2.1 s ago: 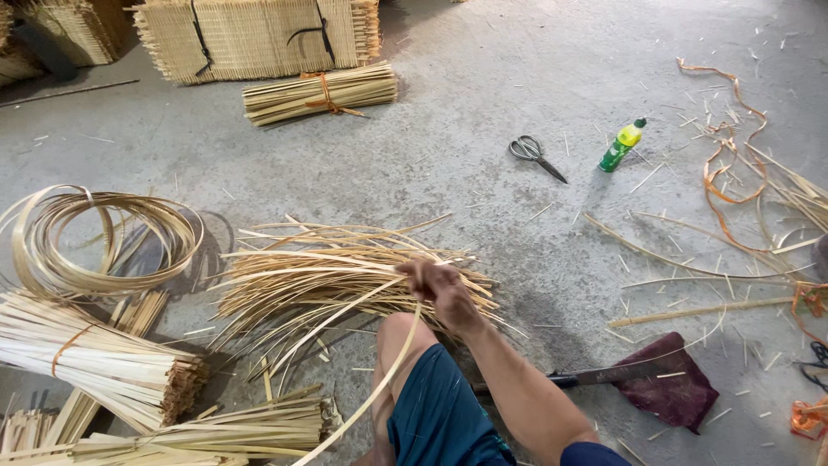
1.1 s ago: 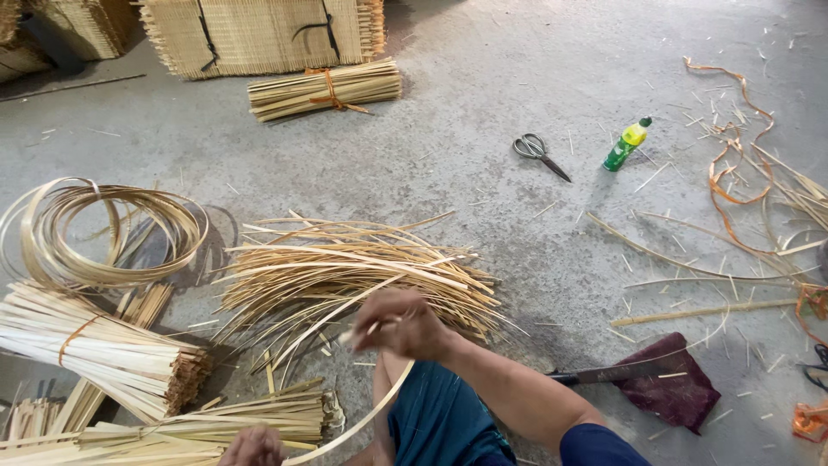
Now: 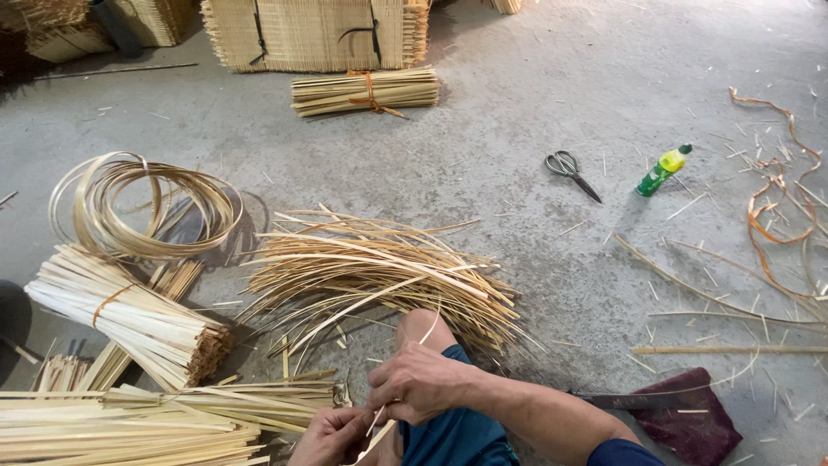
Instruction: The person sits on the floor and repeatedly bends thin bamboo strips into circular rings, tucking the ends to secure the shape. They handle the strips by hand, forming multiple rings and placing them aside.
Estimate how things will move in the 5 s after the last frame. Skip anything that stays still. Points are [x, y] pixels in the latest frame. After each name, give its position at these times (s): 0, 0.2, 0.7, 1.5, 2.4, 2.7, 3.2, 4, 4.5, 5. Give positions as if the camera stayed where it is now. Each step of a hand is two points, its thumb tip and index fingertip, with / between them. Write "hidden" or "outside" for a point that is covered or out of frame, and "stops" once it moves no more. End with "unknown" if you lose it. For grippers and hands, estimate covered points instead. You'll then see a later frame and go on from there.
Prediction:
flat bamboo strip (ring): [375, 443] [355, 434] [341, 332] [292, 301] [332, 316] [257, 349] [378, 343] [298, 337] [353, 353] [298, 340]
thin bamboo binding strip: [430, 329] [428, 317] [382, 333] [304, 361] [306, 363] [300, 346] [339, 333] [295, 463] [321, 397] [343, 342]
left hand: [364, 415]/[375, 426] [320, 402]/[333, 408] [190, 389]/[203, 382] [284, 379]/[295, 367] [318, 384]/[325, 375] [324, 385]/[325, 377] [347, 399]/[359, 400] [300, 394]/[314, 391] [329, 416]/[341, 416] [328, 414]/[333, 409]
right hand: [385, 416]/[371, 414] [367, 399]/[357, 359] [352, 386]/[344, 380] [316, 362]/[316, 359] [331, 352]/[329, 331] [306, 372]/[304, 360] [324, 349]/[320, 355] [333, 414]/[332, 411] [334, 376]/[311, 377] [322, 431]/[316, 426]

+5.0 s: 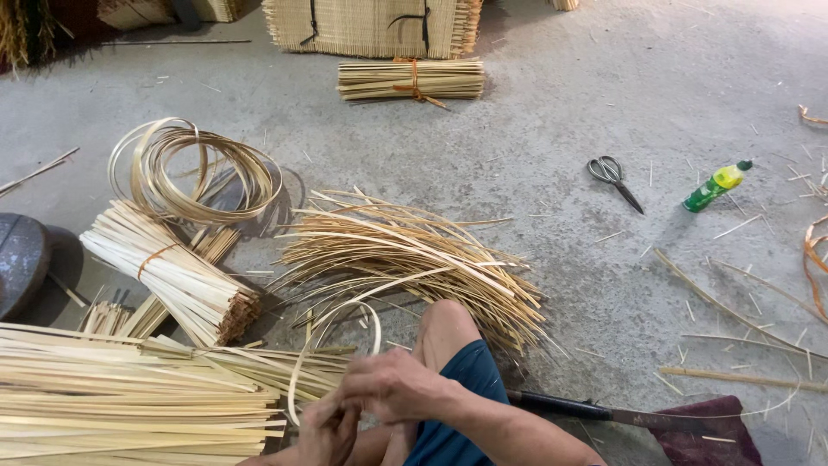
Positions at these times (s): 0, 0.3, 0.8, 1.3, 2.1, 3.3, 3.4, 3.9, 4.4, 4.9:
flat bamboo strip (ring): [330, 316] [379, 321] [318, 335] [432, 355] [371, 299] [348, 383] [352, 386] [352, 389] [377, 307] [410, 316]
thin bamboo binding strip: [373, 324] [372, 322] [370, 319] [451, 392] [380, 410] hidden hidden hidden [407, 349] [389, 377]
left hand: [352, 391]/[356, 387] [355, 405]/[368, 402] [358, 399]/[360, 387] [388, 416]/[398, 419] [339, 378]/[335, 368] [357, 398]/[358, 393] [356, 395]/[358, 391] [355, 391]/[362, 395] [318, 370]/[324, 369] [364, 373]/[361, 361]
right hand: [349, 406]/[343, 400] [359, 365]/[359, 378] [358, 395]/[354, 384] [354, 376]/[353, 388] [371, 352]/[360, 367] [356, 401]/[355, 398] [362, 386]/[364, 382] [371, 400]/[374, 393] [421, 328]/[414, 334] [374, 413]/[394, 424]

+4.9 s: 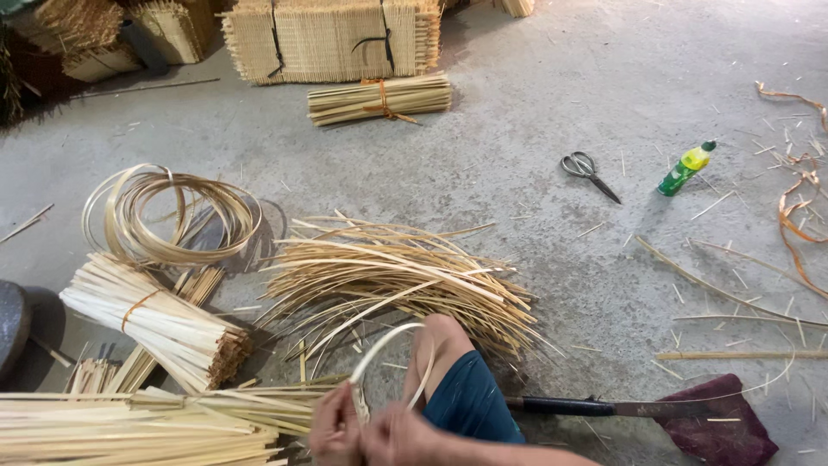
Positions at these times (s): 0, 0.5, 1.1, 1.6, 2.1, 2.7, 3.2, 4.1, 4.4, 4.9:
flat bamboo strip (ring): [395, 333] [352, 318] [279, 312] [277, 311] [457, 430] [456, 390] [450, 420] [362, 452] outside hidden
thin bamboo binding strip: [379, 397] [362, 431] [356, 441] [490, 421] [388, 315] [390, 350] [359, 382] [379, 342] [381, 352] [382, 374]
left hand: [353, 396]/[349, 384] [357, 407]/[349, 399] [352, 411]/[346, 414] [345, 412]/[338, 411] [324, 412]/[330, 408] [349, 394]/[356, 401] [318, 398]/[323, 413] outside outside outside

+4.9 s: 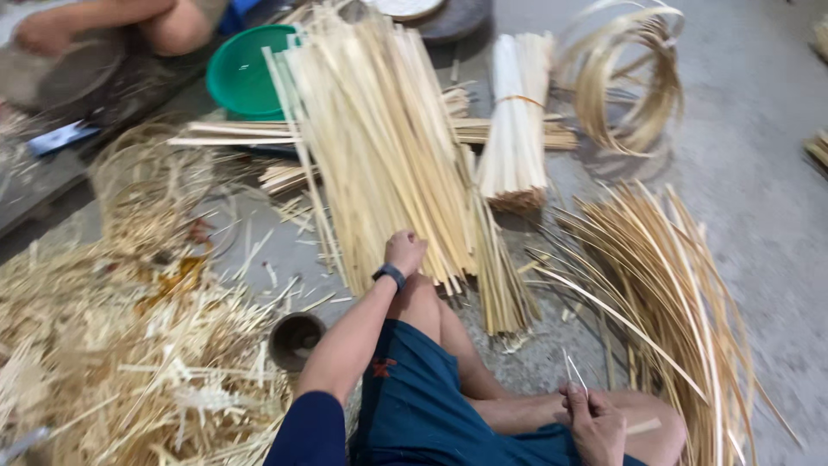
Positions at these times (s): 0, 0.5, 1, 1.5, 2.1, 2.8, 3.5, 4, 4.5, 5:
flat bamboo strip (ring): hidden hidden hidden [698, 288] [716, 235] [568, 357] [588, 404] [568, 413] [556, 392] [552, 380]
thin bamboo binding strip: [574, 373] [568, 400] [612, 415] hidden hidden hidden outside [707, 447] [600, 415] [595, 413]
left hand: [423, 240]/[412, 242] [424, 229]/[418, 233] [495, 277]/[489, 276] [519, 316]/[515, 318] [555, 299]/[557, 303] [433, 202]/[447, 247] [544, 320]/[531, 336] [539, 325]/[518, 332] [590, 352]/[581, 365] [606, 368]/[595, 379]
right hand: [575, 388]/[564, 390] [562, 407]/[550, 410] [692, 396]/[667, 396] [697, 400]/[719, 398] [717, 434]/[720, 428] outside [704, 463]/[692, 457] [695, 427]/[703, 421] [642, 415]/[626, 391] [640, 407]/[630, 384]

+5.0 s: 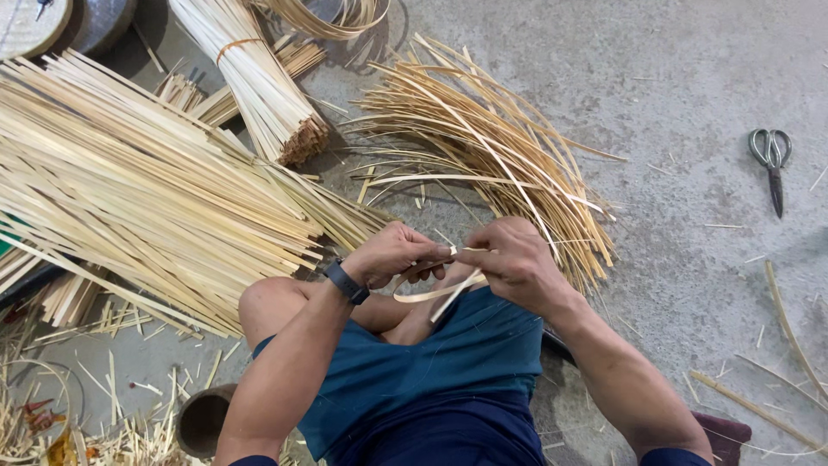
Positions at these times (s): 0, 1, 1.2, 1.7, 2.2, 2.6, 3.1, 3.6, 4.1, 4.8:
flat bamboo strip (ring): [411, 298] [431, 189] [433, 193] [438, 196] [462, 228] [400, 214] [471, 241] [384, 192] [407, 221] [458, 242]
thin bamboo binding strip: [453, 298] [444, 240] [441, 238] [439, 247] [425, 244] [420, 239] [444, 239] [455, 229] [466, 220] [448, 231]
left hand: [445, 250]/[447, 263] [405, 241]/[420, 240] [404, 244]/[418, 243] [407, 244]/[419, 244] [425, 263]/[434, 267] [421, 262]/[422, 265] [427, 267]/[436, 278] [355, 253]/[371, 248] [424, 277]/[426, 272] [417, 288]/[426, 283]
right hand: [482, 262]/[460, 254] [469, 245]/[468, 243] [463, 244]/[466, 246] [461, 253]/[462, 253] [429, 235]/[434, 233] [430, 245]/[434, 233] [457, 253]/[454, 251] [470, 251]/[470, 254] [431, 277]/[431, 266] [425, 252]/[414, 259]

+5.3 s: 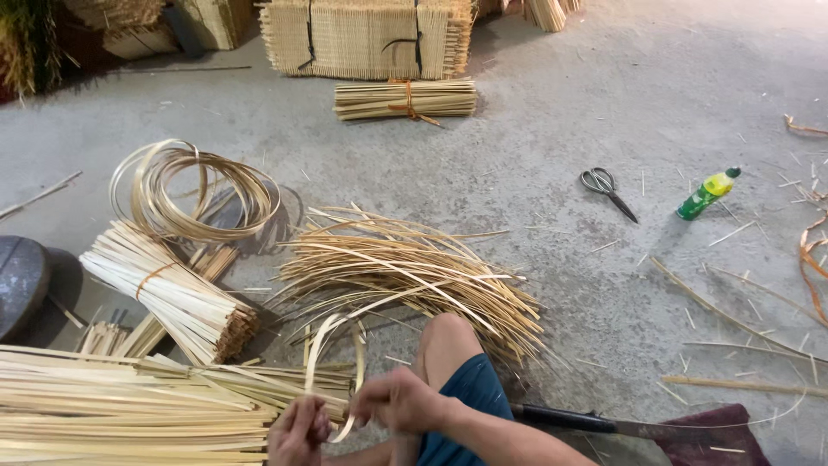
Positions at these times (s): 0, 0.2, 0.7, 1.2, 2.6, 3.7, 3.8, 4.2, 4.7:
flat bamboo strip (ring): [326, 330] [436, 386] [364, 355] [406, 323] [301, 401] [377, 346] [369, 328] [412, 344] [370, 311]
thin bamboo binding strip: [358, 362] [363, 362] [374, 362] [385, 361] hidden [390, 360] [389, 361] [392, 428] [365, 415]
left hand: [322, 402]/[335, 406] [392, 440]/[398, 441] [347, 411]/[350, 407] [343, 393]/[337, 389] [341, 411]/[344, 405] [301, 395]/[300, 406] [298, 390]/[292, 394] [360, 393]/[357, 383] [359, 395]/[355, 388]
right hand: [357, 407]/[351, 411] [341, 394]/[338, 408] [350, 416]/[345, 415] [352, 389]/[345, 394] [363, 409]/[350, 408] [401, 350]/[393, 346] [411, 342]/[402, 351] [370, 398]/[385, 415] [377, 433]/[396, 439]

